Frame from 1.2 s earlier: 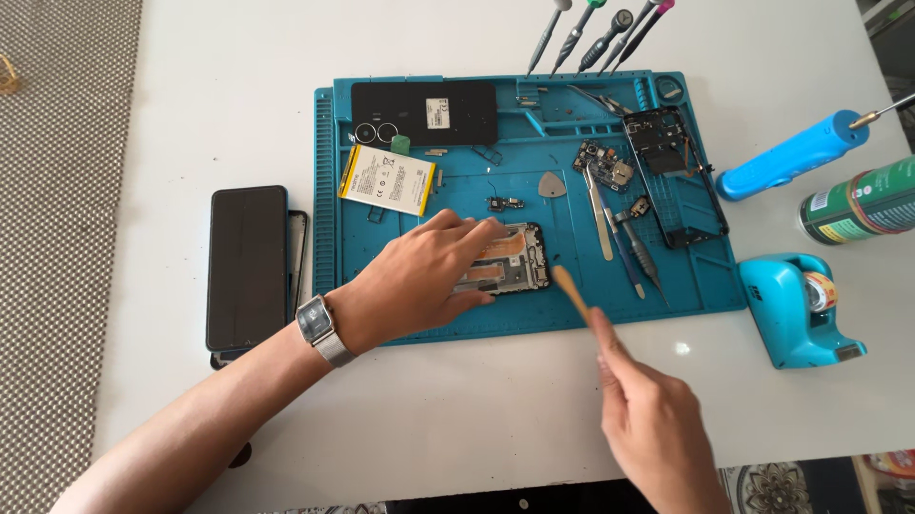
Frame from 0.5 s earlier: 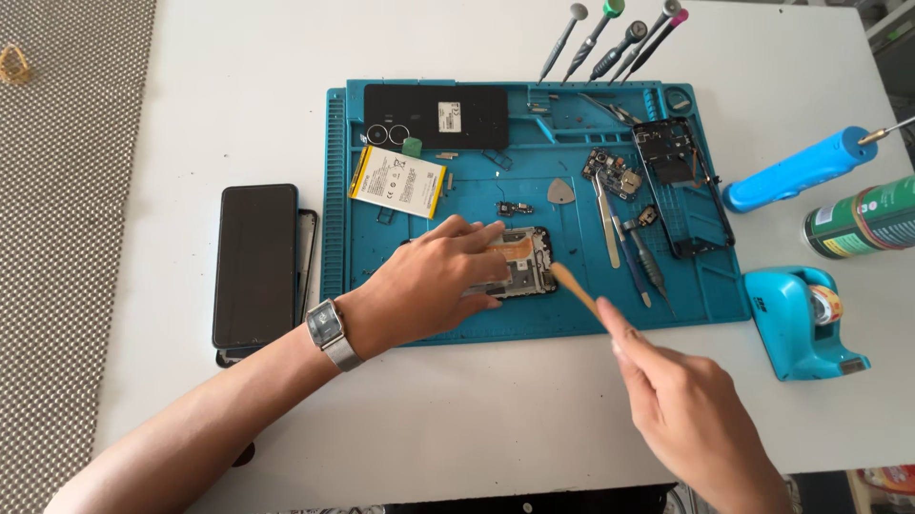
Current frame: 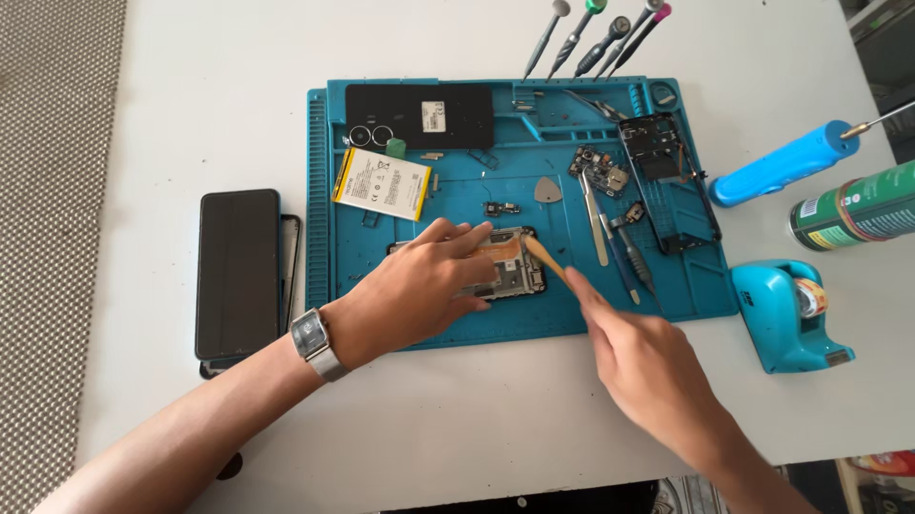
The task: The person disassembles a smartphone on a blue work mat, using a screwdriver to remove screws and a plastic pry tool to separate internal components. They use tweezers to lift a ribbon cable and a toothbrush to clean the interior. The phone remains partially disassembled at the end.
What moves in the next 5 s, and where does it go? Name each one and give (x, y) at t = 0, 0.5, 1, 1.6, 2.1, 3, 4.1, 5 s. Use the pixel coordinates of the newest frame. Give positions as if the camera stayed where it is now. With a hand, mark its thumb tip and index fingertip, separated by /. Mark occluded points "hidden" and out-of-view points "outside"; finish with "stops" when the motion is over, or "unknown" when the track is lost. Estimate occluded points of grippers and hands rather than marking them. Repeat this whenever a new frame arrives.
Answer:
wooden toothbrush: (570, 283) (600, 307) (567, 289) (570, 280) (564, 271) (562, 234) (616, 196) (571, 212)
phone display frame with orange ribbon cables: (476, 264) (476, 264) (476, 264) (476, 264) (476, 264) (470, 266) (466, 243) (471, 270)
left hand: (480, 312)/(490, 279) (480, 313)/(492, 279) (481, 311)/(493, 276) (483, 315)/(495, 280) (481, 313)/(493, 278) (479, 313)/(496, 266) (439, 195)/(494, 192) (475, 311)/(501, 234)
right hand: (590, 324)/(573, 259) (609, 336)/(606, 296) (588, 359)/(583, 283) (592, 341)/(584, 266) (590, 333)/(575, 262) (581, 285)/(578, 218) (617, 225)/(621, 186) (550, 257)/(567, 257)

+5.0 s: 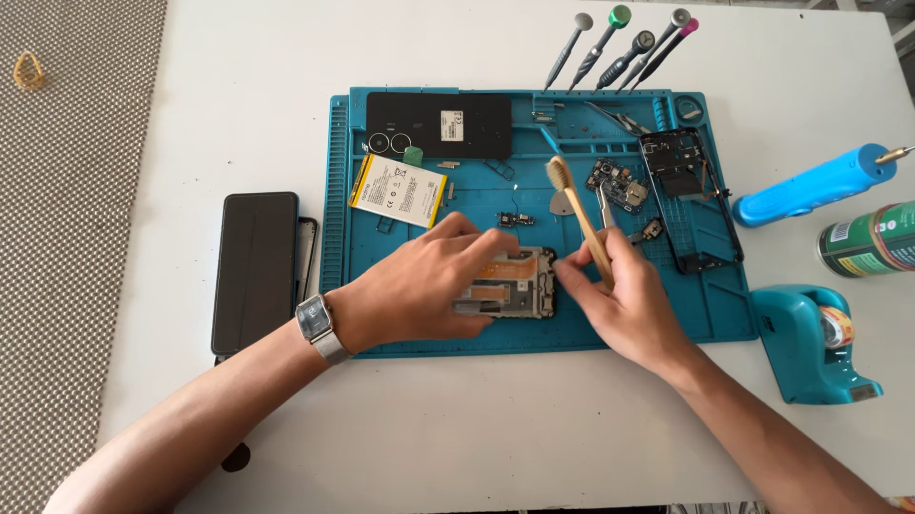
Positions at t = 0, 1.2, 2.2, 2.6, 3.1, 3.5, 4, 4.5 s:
wooden toothbrush: (586, 226) (594, 223) (600, 241) stops
phone display frame with orange ribbon cables: (480, 281) (478, 268) (498, 283) (497, 288) (497, 287) (501, 288) (505, 292) (505, 301)
left hand: (484, 322)/(512, 246) (419, 212)/(525, 227) (450, 222)/(534, 241) (449, 219)/(536, 246) (451, 221)/(531, 240) (460, 221)/(541, 246) (467, 227)/(543, 255) (471, 250)/(535, 269)
right hand: (563, 271)/(580, 271) (614, 226)/(634, 253) (519, 296)/(531, 309) (524, 314)/(537, 324) (534, 313)/(542, 321) (517, 341)/(501, 318) (526, 325)/(521, 307) (520, 328)/(525, 328)

